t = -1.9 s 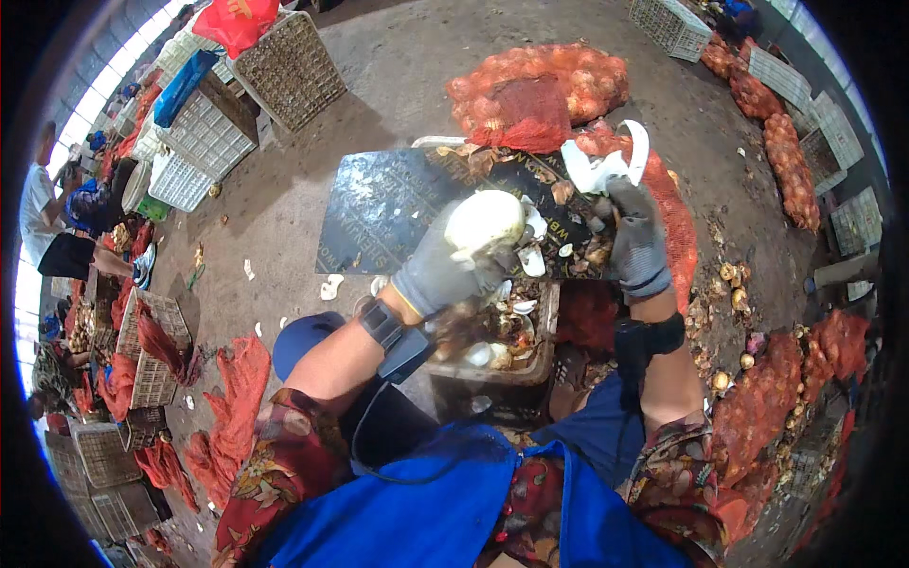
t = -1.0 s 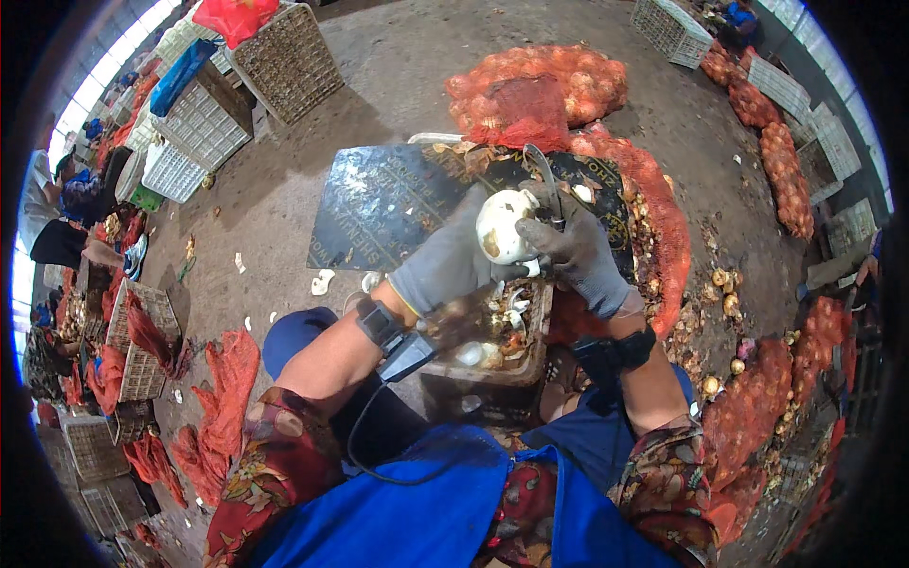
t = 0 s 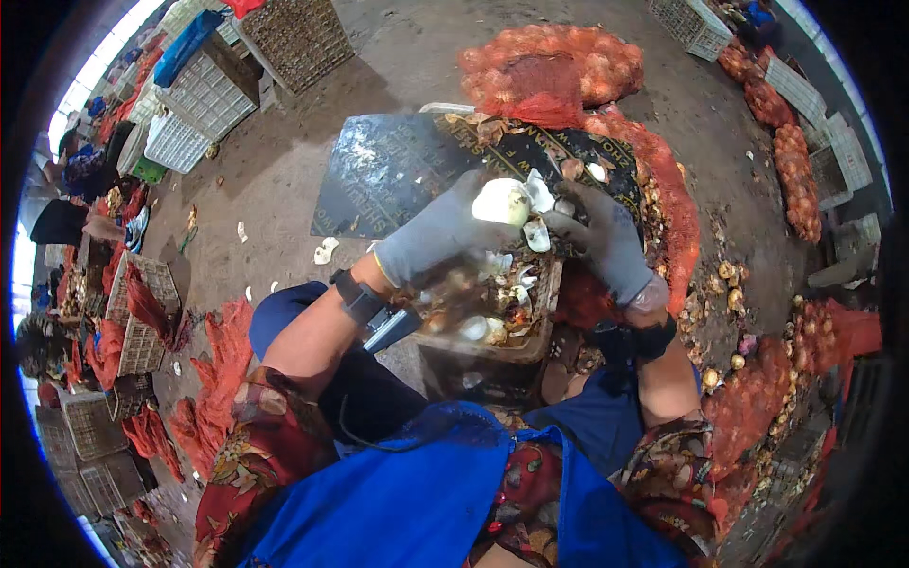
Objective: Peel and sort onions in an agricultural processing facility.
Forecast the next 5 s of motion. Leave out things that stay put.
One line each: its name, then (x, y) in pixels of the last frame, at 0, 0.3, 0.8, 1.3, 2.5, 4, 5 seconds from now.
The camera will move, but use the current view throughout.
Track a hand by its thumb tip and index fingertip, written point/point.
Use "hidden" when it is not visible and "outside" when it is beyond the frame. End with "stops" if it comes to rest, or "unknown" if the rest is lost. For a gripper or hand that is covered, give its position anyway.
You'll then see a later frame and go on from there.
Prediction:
white peeled onion: (501, 204) (486, 207) (493, 218) (488, 198) (517, 198) (471, 175) (521, 219)
curved knife with wooden handle: (562, 210) (532, 238) (532, 236) (541, 233) (556, 240) hidden hidden
left hand: (517, 239)/(507, 183) (496, 232)/(487, 189) (505, 250)/(498, 194) (490, 208)/(509, 182) (509, 182)/(524, 170) (440, 134)/(497, 150) (483, 165)/(529, 186)
right hand: (559, 212)/(558, 202) (555, 252)/(534, 223) (542, 245)/(533, 221) (545, 250)/(551, 249) (553, 196)/(536, 209) (554, 206)/(548, 194) (539, 210)/(535, 189)

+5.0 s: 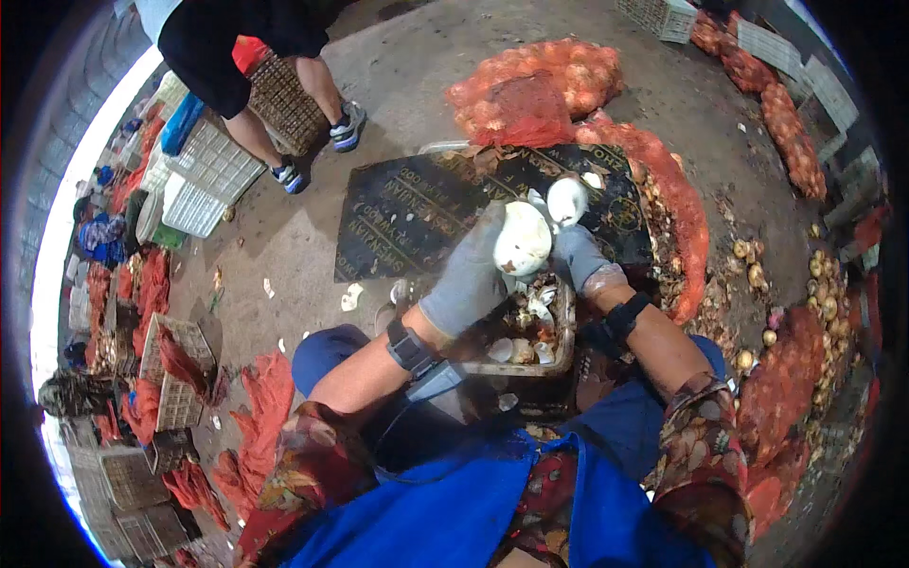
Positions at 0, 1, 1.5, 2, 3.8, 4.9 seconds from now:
white peeled onion: (521, 239) (788, 405) hidden hidden hidden hidden
curved knife with wooden handle: hidden hidden (775, 469) (689, 224) hidden (749, 179)
left hand: (478, 194)/(525, 207) (572, 293)/(619, 252) (500, 275)/(527, 245) (603, 260)/(609, 231) (639, 465)/(644, 442) (683, 192)/(711, 158)
right hand: (541, 228)/(535, 209) (790, 432)/(786, 411) (762, 461)/(765, 456) (677, 233)/(668, 227) (210, 424)/(206, 415) (666, 381)/(665, 371)

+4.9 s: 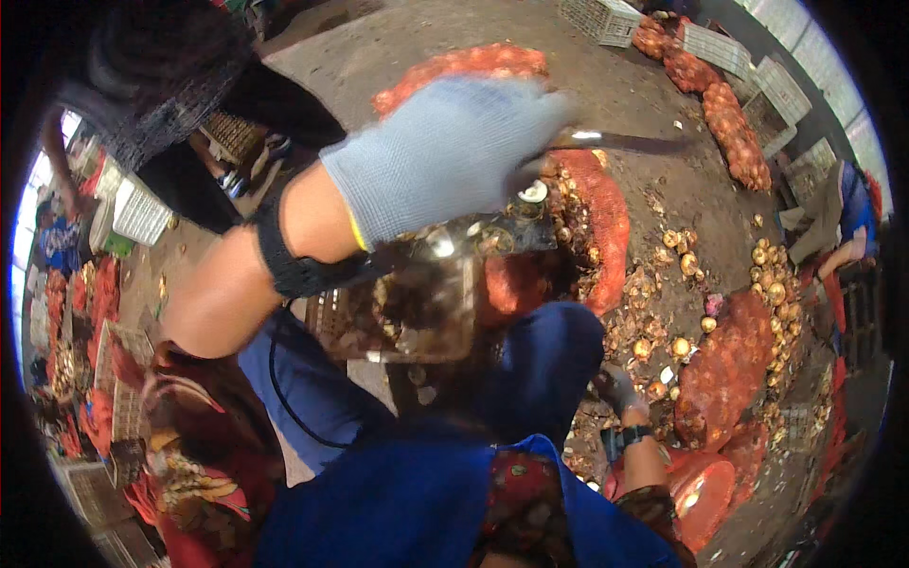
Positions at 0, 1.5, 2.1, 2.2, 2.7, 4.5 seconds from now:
curved knife with wooden handle: (604, 141) (435, 256) (411, 247) (401, 259) (412, 275) (372, 227)
open red mesh onion sack: (575, 234) (575, 234) (575, 234) (568, 232) (578, 233) (619, 264)
left hand: (525, 165)/(555, 126) (424, 293)/(420, 282) (403, 290)/(403, 273) (398, 301)/(398, 285) (401, 317)/(402, 300) (419, 248)/(409, 238)
right hand: (594, 372)/(593, 362) (597, 273)/(604, 267) (517, 293)/(519, 289) (513, 298)/(514, 296) (535, 294)/(532, 291) (560, 299)/(560, 298)

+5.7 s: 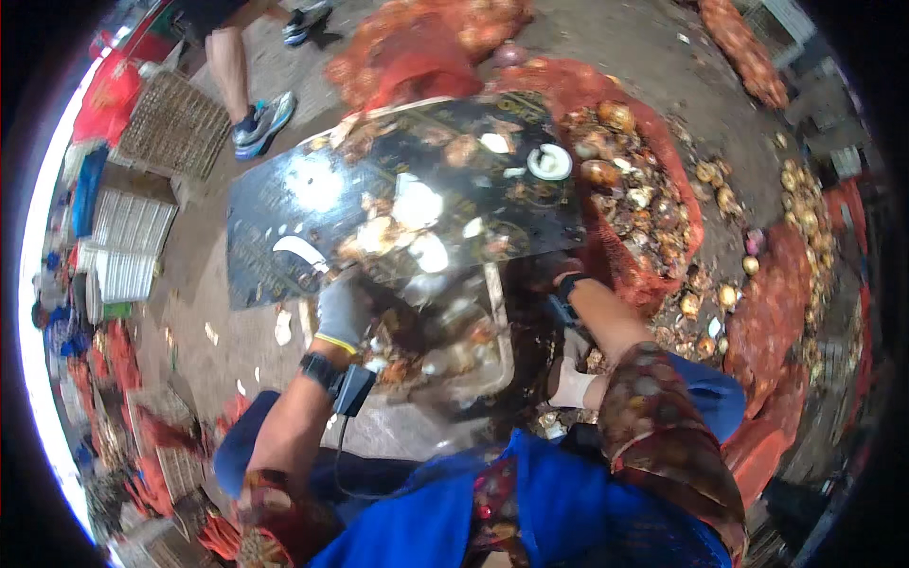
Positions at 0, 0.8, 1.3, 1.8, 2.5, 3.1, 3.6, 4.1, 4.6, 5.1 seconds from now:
curved knife with wooden handle: (307, 256) (224, 218) (309, 234) (393, 221) (418, 205) stops
brown unpeeled onion: hidden (442, 179) (382, 256) (412, 262) (454, 259) (389, 250) (393, 265) stops
black plywood board: (405, 196) (357, 242) (372, 236) stops
left hand: (375, 284)/(372, 283) (273, 234)/(280, 222) (340, 265)/(345, 251) (406, 274)/(388, 229) (452, 288)/(447, 227) (381, 270)/(336, 212) (328, 359)/(307, 320) (385, 350)/(381, 308) (475, 274)/(473, 223) (451, 296)/(432, 237)
right hand: (545, 276)/(549, 266) (466, 209)/(426, 191) (384, 297)/(364, 224) (391, 260)/(388, 234) (478, 198)/(480, 179) (610, 203)/(585, 176) (523, 228)/(522, 223) (488, 288)/(487, 280) (537, 325)/(529, 327) (675, 357)/(670, 359)

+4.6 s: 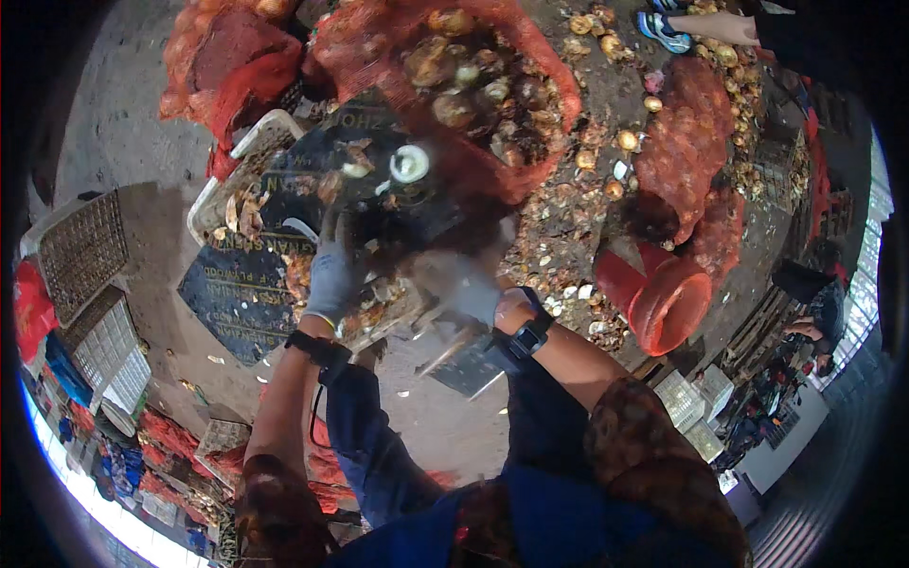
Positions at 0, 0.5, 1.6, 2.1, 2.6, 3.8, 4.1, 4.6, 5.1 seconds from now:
open red mesh onion sack: (462, 99) (462, 99) (457, 82) (411, 68) (517, 31) (552, 60) stops
black plywood board: (324, 220) (324, 220) (324, 220) (324, 220) (324, 220) (324, 220) (308, 211) (332, 199) (376, 146)
white plastic crate of onion scraps: (334, 263) (334, 263) (334, 263) (334, 263) (334, 263) (335, 229) (332, 247) (344, 237) (401, 167)
left hand: (364, 250)/(344, 212) (359, 257)/(323, 220) (431, 100)/(389, 84) (404, 109)/(367, 115) outside (399, 294)/(408, 284) (413, 292)/(416, 292) (412, 293)/(412, 291) (488, 211)/(489, 217)
right hand: (421, 273)/(419, 270) (564, 233)/(563, 229) (476, 176)/(472, 173) (478, 141)/(474, 148) (682, 95)/(668, 76) (354, 88)/(329, 91) (304, 103)/(292, 113) (323, 75)/(313, 90) (453, 3)/(437, 12)

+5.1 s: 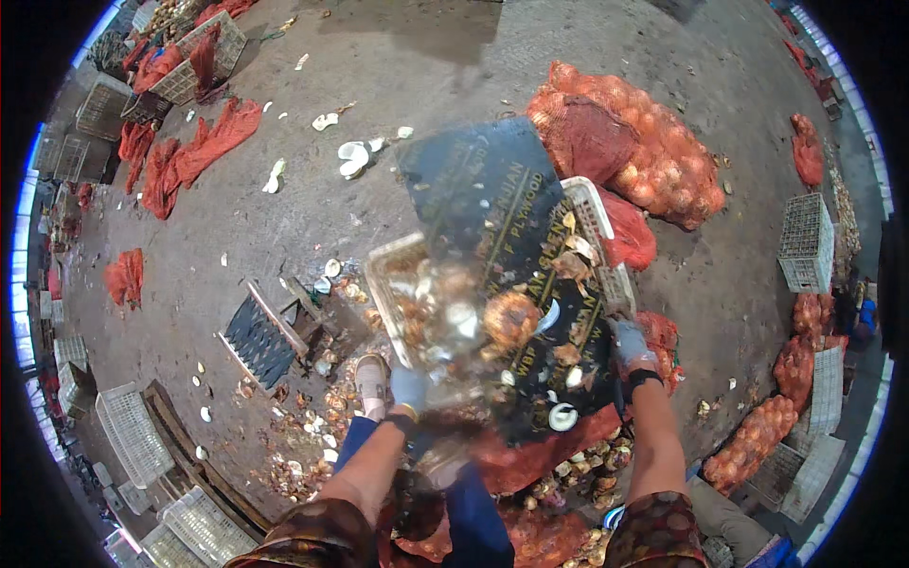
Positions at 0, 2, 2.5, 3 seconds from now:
black plywood board: (511, 270) (540, 236) stops
white plastic crate of onion scraps: (490, 291) (553, 264) stops
left hand: (437, 364)/(430, 364) (218, 58)/(229, 55) (209, 68)/(219, 68) unknown
right hand: (632, 343)/(624, 330) (603, 354)/(599, 353) (643, 65)/(653, 75) (516, 124)/(535, 142)

